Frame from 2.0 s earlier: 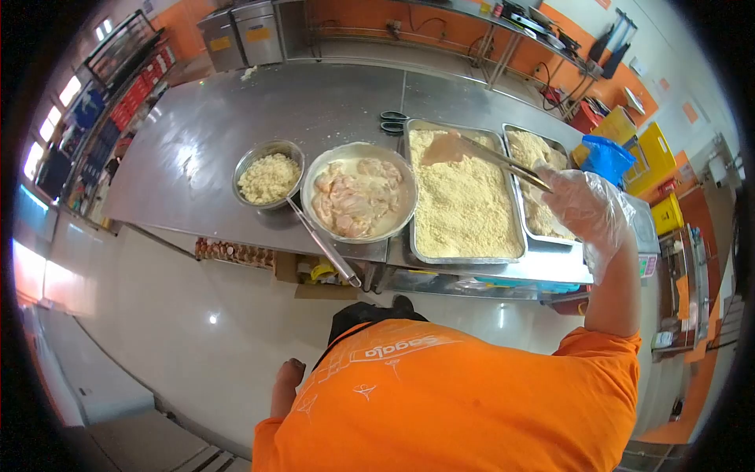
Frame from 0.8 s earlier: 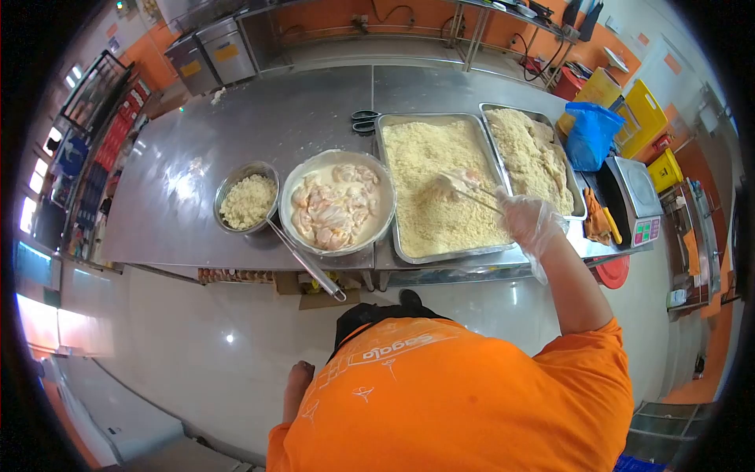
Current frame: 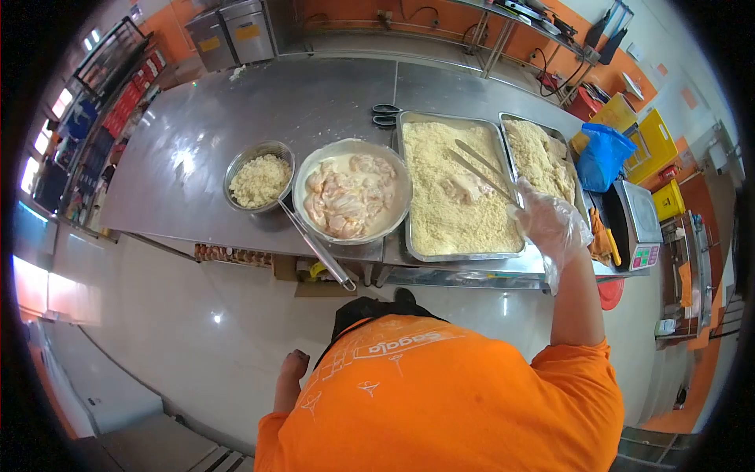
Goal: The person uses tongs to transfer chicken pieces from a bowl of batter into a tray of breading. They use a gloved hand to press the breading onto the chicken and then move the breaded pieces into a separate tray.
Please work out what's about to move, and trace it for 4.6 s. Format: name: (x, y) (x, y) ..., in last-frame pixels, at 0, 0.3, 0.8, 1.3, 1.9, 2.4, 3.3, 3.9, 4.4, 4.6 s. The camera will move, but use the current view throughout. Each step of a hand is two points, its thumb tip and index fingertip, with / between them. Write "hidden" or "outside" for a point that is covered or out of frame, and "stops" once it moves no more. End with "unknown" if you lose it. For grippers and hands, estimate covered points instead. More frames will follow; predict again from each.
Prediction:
metal tongs: (487, 171) (427, 180) (412, 184) (502, 194) (524, 206) (466, 192) (423, 191) (437, 198) (513, 225) (516, 215)
left hand: (308, 356)/(301, 356) (309, 360)/(303, 354) (310, 371)/(306, 370) (306, 341)/(300, 342) (305, 352)/(299, 351) (306, 348)/(298, 347) (304, 375)/(299, 374) (314, 342)/(308, 342) (307, 345)/(301, 344) (316, 338)/(311, 337)
right hand: (519, 211)/(525, 187) (466, 197)/(466, 183) (469, 196)/(449, 174) (514, 236)/(517, 214) (534, 225)/(531, 236) (491, 231)/(489, 216) (474, 220)/(450, 193) (482, 231)/(468, 203) (518, 228)/(510, 235) (523, 218)/(514, 229)

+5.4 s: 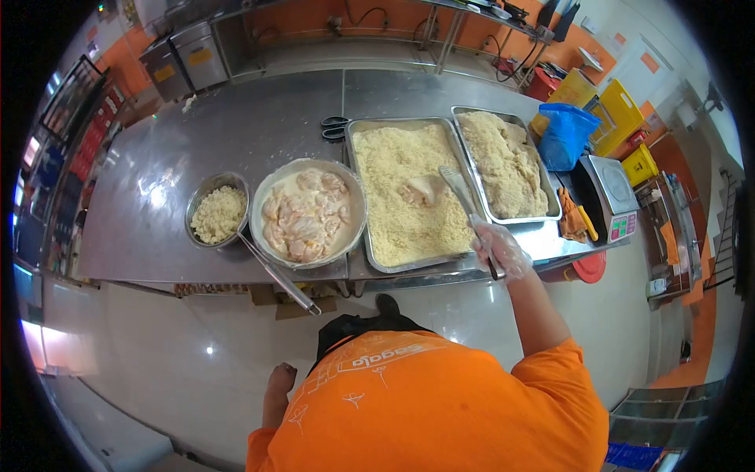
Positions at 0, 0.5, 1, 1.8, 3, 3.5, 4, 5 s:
metal tongs: (470, 212) (473, 218) (371, 203) (360, 200) (294, 257) (301, 251) stops
left hand: (295, 369)/(289, 369) (295, 380)/(289, 379) (297, 373)/(292, 372) (298, 369)/(291, 369) (349, 405)/(346, 409) (365, 396)/(361, 400) (360, 392)/(358, 397) (341, 381)/(335, 384)
right hand: (478, 221)/(473, 229) (482, 234)/(476, 241) (399, 205)/(389, 191) (409, 243)/(394, 203) (330, 278)/(330, 251) (377, 167)/(377, 162) (436, 212)/(415, 195) (449, 203)/(445, 201)

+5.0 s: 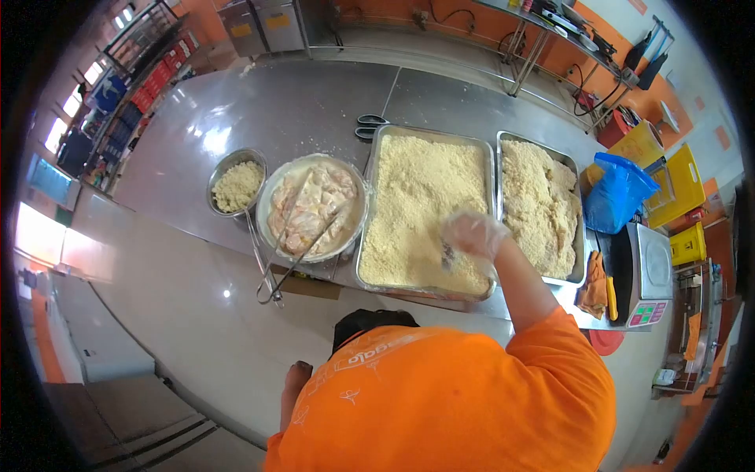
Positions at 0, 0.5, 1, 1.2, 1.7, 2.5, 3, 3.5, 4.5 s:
metal tongs: (293, 245) (293, 245) (293, 245) (293, 245) (293, 245) (313, 228) (343, 227) (385, 199) (366, 176)
left hand: (310, 366)/(305, 367) (314, 377)/(308, 377) (313, 373)/(308, 374) (317, 385)/(311, 382) (255, 343)/(245, 339) (330, 279)/(324, 263) (379, 311)/(388, 295) (275, 339)/(273, 337) (285, 348)/(283, 348)
right hand: (458, 237)/(455, 233) (418, 236)/(413, 227) (433, 178)/(434, 160) (422, 174)/(428, 155) (371, 201)/(379, 185) (362, 236)/(336, 262) (363, 290)/(356, 276) (406, 215)/(406, 191) (365, 184)/(375, 180)

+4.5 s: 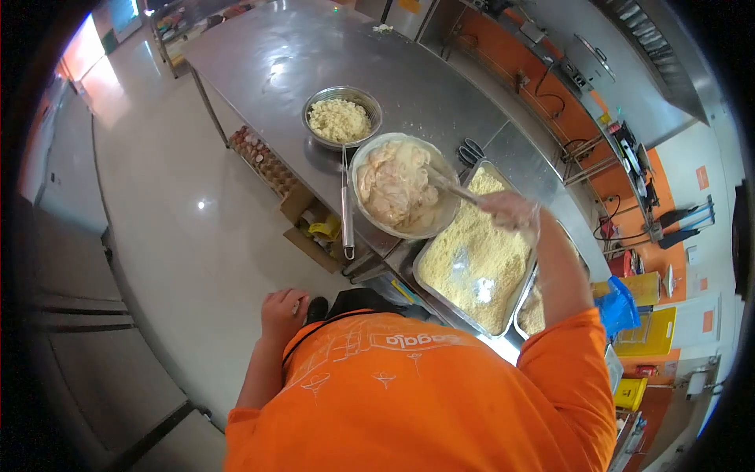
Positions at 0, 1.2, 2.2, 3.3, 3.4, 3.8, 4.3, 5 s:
metal tongs: (458, 190) (453, 215) (439, 192) (433, 197) (437, 206) (459, 232) (463, 236) (484, 231)
left hand: (306, 299)/(304, 297) (299, 301)/(297, 299) (300, 298)/(299, 296) (299, 299)/(297, 299) (296, 300)/(295, 301) (303, 298)/(302, 298) (315, 299)/(315, 298) (322, 309)/(322, 307)
right hand: (482, 201)/(479, 201) (501, 250)/(488, 223) (470, 221)/(464, 198) (466, 239)/(468, 212) (473, 245)/(477, 216) (505, 262)/(503, 241) (491, 267)/(491, 243) (497, 219)/(494, 206)

